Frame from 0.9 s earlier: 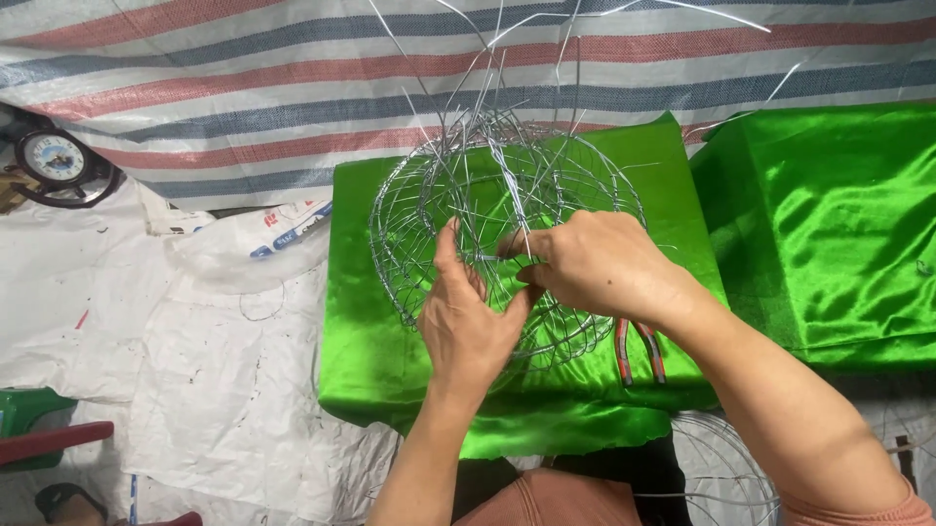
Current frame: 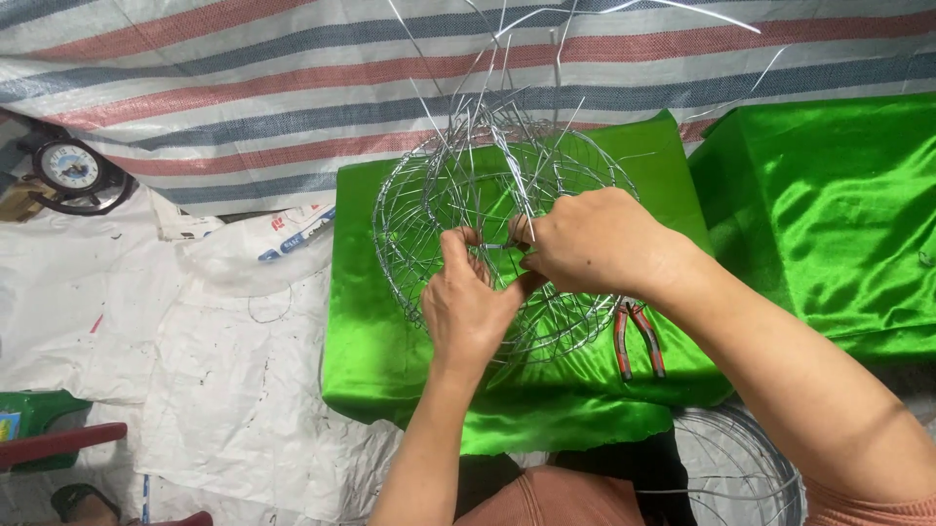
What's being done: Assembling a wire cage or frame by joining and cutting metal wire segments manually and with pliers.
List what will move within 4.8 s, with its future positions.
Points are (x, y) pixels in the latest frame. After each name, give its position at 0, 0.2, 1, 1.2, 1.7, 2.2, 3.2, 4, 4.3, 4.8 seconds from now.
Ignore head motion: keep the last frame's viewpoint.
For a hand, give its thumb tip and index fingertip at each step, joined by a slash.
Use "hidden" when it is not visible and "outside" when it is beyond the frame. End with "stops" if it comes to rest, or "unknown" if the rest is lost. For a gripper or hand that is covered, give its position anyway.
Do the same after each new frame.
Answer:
red and black handled pliers: (635, 329) (635, 329) (635, 329) (635, 329) (630, 320) (631, 315) (705, 369) (634, 314) (631, 322) (637, 321)
left hand: (537, 275)/(471, 235) (539, 268)/(478, 238) (542, 266)/(482, 236) (539, 263)/(483, 234) (521, 264)/(436, 213) (552, 318)/(509, 286) (550, 316)/(527, 310) stops
right hand: (525, 256)/(545, 245) (517, 258)/(542, 247) (537, 256)/(559, 253) (536, 246)/(547, 242) (634, 328)/(651, 329) (621, 349)/(636, 345) (721, 409)/(698, 404) (674, 321)/(621, 284) (634, 322)/(611, 282) (683, 339)/(643, 328)

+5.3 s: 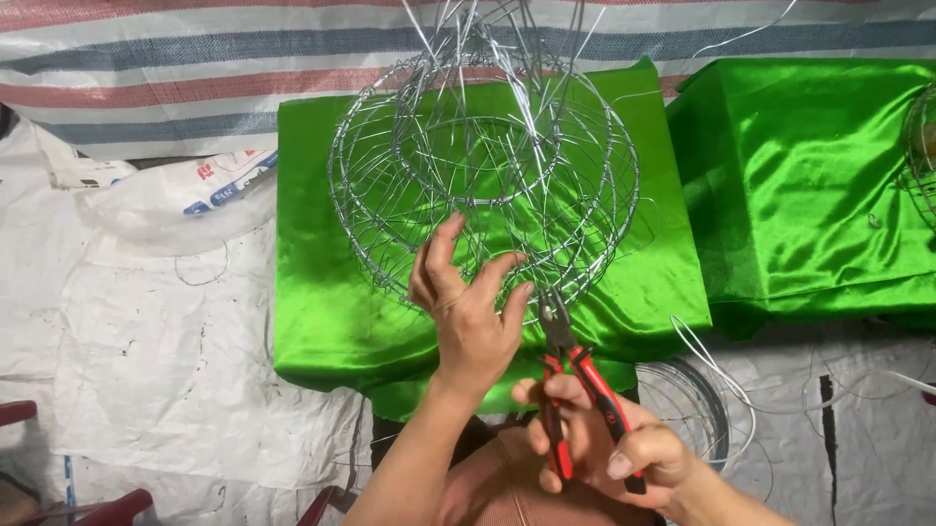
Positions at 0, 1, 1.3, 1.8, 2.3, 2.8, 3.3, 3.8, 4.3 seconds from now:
red and black handled pliers: (576, 377) (626, 282) stops
left hand: (532, 279)/(517, 260) (465, 393)/(459, 366) (471, 367)/(453, 331) (470, 340)/(464, 317) (459, 331)/(458, 323) (474, 318)/(484, 323) (474, 338)/(474, 323) (507, 352)/(501, 320) (486, 342)/(485, 315)
right hand: (614, 477)/(549, 390) (609, 323)/(623, 292) (577, 328)/(578, 311) (504, 310)/(499, 309) (506, 302)/(506, 308) (508, 307)/(506, 311) (506, 301)/(511, 308) (522, 296)/(523, 304) (511, 313)/(513, 310)

